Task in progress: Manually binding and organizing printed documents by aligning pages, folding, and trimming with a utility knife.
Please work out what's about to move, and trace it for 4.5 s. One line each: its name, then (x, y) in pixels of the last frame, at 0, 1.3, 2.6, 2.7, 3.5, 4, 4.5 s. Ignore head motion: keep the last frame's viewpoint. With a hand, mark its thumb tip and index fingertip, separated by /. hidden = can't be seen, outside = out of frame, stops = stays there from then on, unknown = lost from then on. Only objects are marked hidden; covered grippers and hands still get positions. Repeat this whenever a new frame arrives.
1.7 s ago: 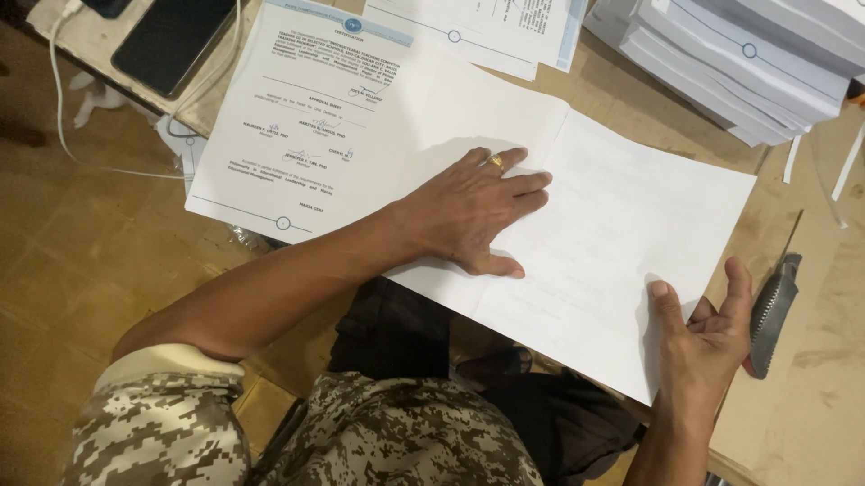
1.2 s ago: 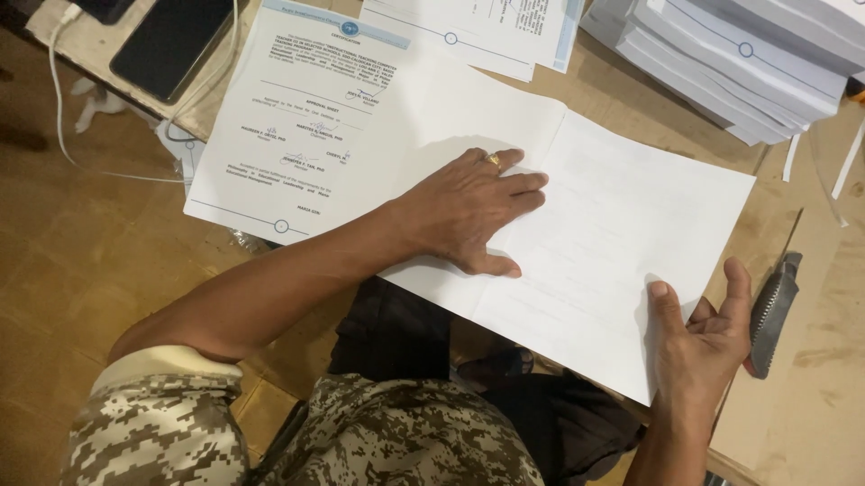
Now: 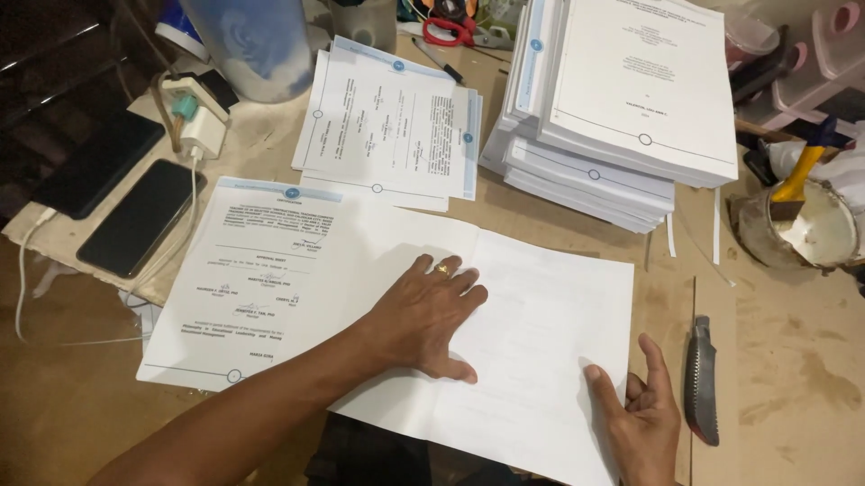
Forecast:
left hand: (471, 382)/(470, 301) (466, 417)/(490, 296) (564, 461)/(576, 331) (563, 464)/(575, 332) (587, 456)/(591, 333) (586, 455)/(584, 330) (588, 451)/(587, 327)
right hand: (595, 371)/(644, 336) (595, 301)/(604, 265) (615, 312)/(628, 294) (607, 344)/(624, 330) (606, 479)/(623, 468) (609, 305)/(618, 295) (615, 294)/(618, 275)

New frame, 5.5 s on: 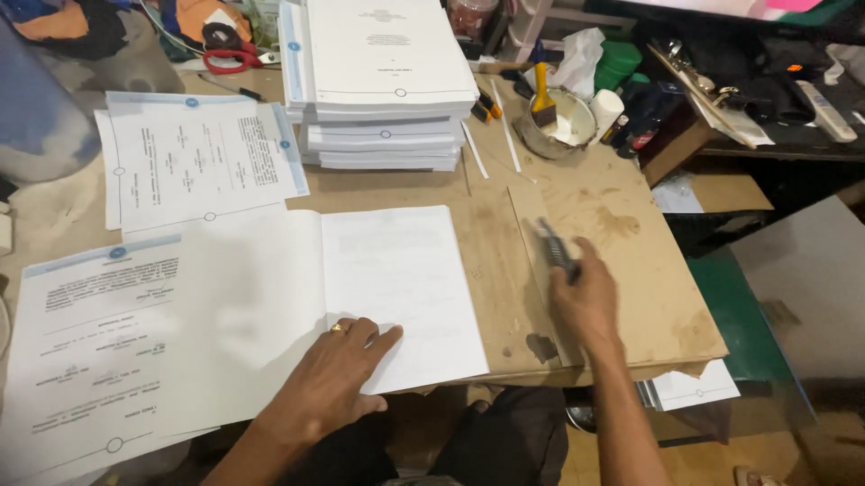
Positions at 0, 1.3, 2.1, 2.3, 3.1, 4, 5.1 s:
printed signature sheet with blank back: (400, 294) (526, 281) (535, 269) (544, 264) (532, 268) stops
gray utility knife: (557, 252) (657, 309) stops
long brown cardboard strip: (546, 274) (546, 274) (596, 322) (608, 333) (546, 291) stops
left hand: (378, 409)/(397, 332) (485, 206)/(475, 217) (480, 198)/(477, 182) (488, 198)/(473, 161) (511, 243)/(527, 238) (513, 247)/(532, 229) (509, 250)/(532, 225)
right hand: (560, 271)/(578, 238) (640, 401)/(661, 376) unknown

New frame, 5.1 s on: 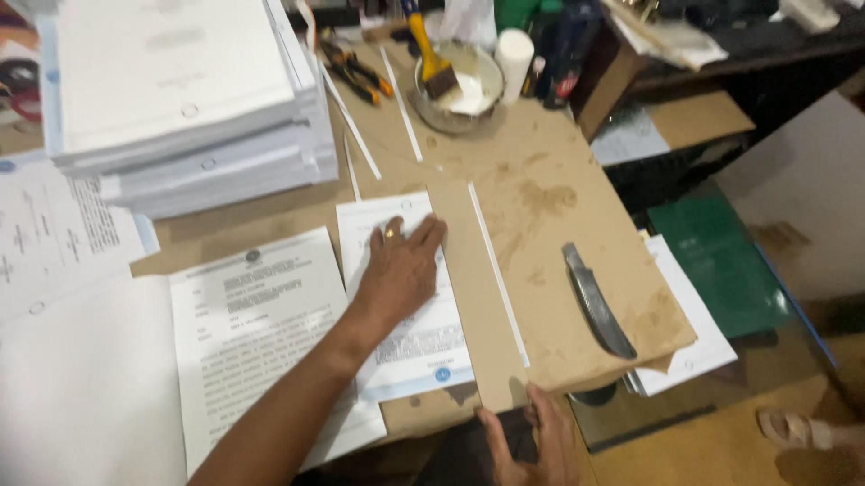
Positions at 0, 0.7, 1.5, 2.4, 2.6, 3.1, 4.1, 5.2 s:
left hand: (414, 261)/(436, 224) (416, 259)/(438, 227) (418, 259)/(437, 224) (416, 262)/(439, 227) (421, 261)/(439, 224) (416, 262)/(439, 226) (488, 332)/(455, 232) (493, 337)/(468, 229)

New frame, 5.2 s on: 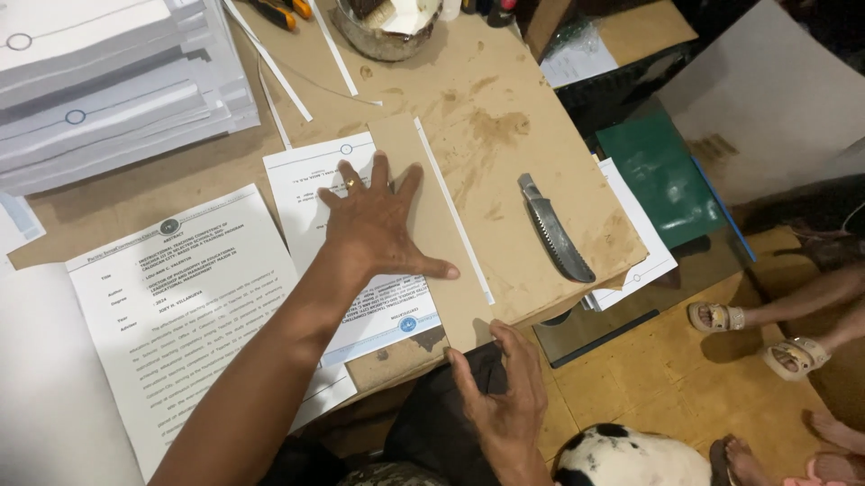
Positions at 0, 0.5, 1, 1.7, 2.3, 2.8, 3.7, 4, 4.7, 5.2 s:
gray utility knife: (554, 231) (546, 213) (450, 159) (438, 151) (434, 151) (439, 174) (491, 284) (509, 329) (528, 263) (529, 245)
left hand: (455, 279)/(417, 167) (446, 283)/(405, 156) (449, 279)/(409, 159) (442, 262)/(411, 153) (444, 263)/(411, 155) (433, 262)/(410, 154) (452, 272)/(413, 149) (452, 273)/(411, 156) (447, 266)/(412, 158) (443, 266)/(412, 157)
right hand: (454, 351)/(491, 329) (548, 233)/(560, 199) (450, 164)/(455, 133) (443, 157)/(443, 130) (440, 161)/(439, 136) (450, 190)/(448, 164) (500, 309)/(497, 263) (522, 366)/(518, 314) (485, 285)/(533, 231) (499, 273)/(533, 226)

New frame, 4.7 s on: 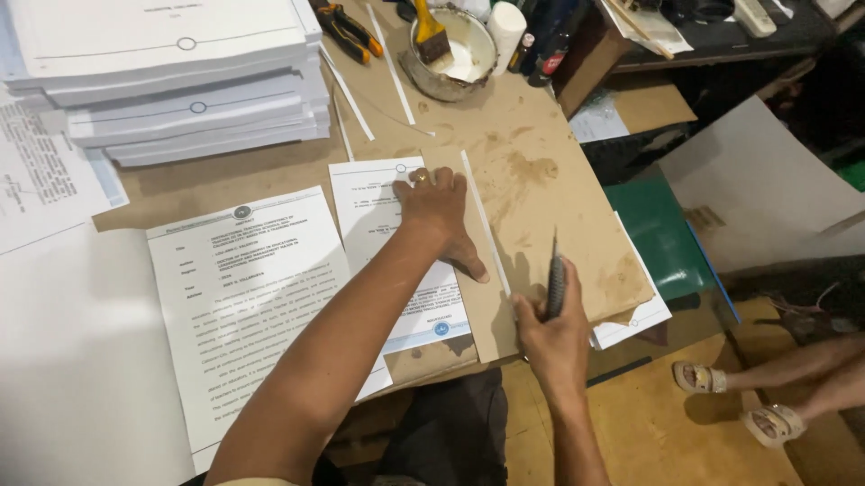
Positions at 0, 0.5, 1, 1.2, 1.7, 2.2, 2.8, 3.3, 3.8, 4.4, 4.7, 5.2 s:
printed signature sheet with blank back: (419, 250) (419, 250) (419, 250) (419, 250) (419, 250) (419, 250) (412, 251) (412, 250) (412, 243) (345, 230) (199, 212) (236, 156)
gray utility knife: (556, 283) (556, 269) (540, 274) (550, 272) (580, 277) (601, 272) (530, 247) (501, 244) (481, 240) (488, 242) (462, 244) (437, 237)
long brown cardboard strip: (469, 252) (469, 252) (469, 252) (469, 252) (469, 252) (469, 252) (469, 252) (469, 252) (457, 255) (466, 236) (448, 234) (433, 259)
thin white paper offcut: (487, 227) (487, 232) (491, 231) (498, 227) (515, 287) (406, 127) (360, 98) stops
left hand: (480, 278)/(457, 182) (478, 278)/(458, 181) (479, 280)/(457, 179) (482, 287)/(459, 172) (507, 291)/(533, 245) (381, 171)/(384, 158) (376, 219)/(335, 153) (376, 213)/(337, 151) (368, 189)/(350, 140) (276, 132)/(275, 122) (73, 65)/(100, 32) (96, 12)/outside
right hand: (515, 299)/(560, 257) (526, 291)/(559, 254) (517, 298)/(543, 259) (526, 297)/(546, 262) (534, 317)/(553, 264) (571, 274)/(586, 265) (522, 260)/(542, 232) (484, 321)/(518, 288) (420, 303)/(477, 244) (465, 292)/(485, 252) (429, 304)/(436, 264) (410, 276)/(427, 228)

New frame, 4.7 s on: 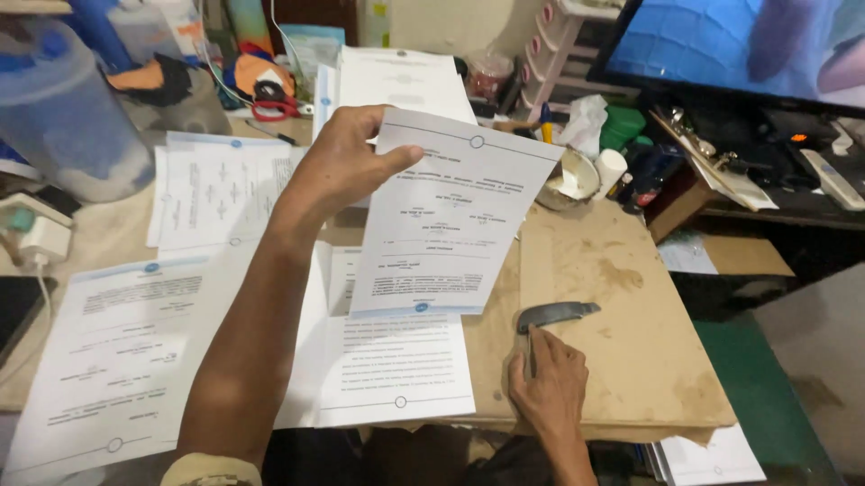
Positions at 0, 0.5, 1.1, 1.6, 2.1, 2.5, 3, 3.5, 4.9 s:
printed signature sheet with blank back: (446, 223) (480, 199) (659, 393) (657, 376) (653, 348) (652, 342) (651, 340) (644, 340) (651, 327)
gray utility knife: (556, 315) (536, 304) (555, 310) stops
long brown cardboard strip: (539, 311) (523, 330) (506, 303) stops
left hand: (420, 148)/(427, 137) (438, 130)/(438, 124) outside/(661, 440) (649, 293)/(643, 297) (633, 263)/(640, 261) (629, 255)/(644, 261) (629, 251)/(645, 262) (621, 258)/(653, 263) (646, 252)/(661, 261)
right hand: (518, 357)/(531, 326) (511, 326)/(529, 296) (713, 443)/(713, 447) (711, 435)/(729, 436) (723, 391)/(749, 386) (721, 388)/(755, 386) (718, 389)/(756, 388) (725, 394)/(764, 395) (725, 399)/(769, 409)

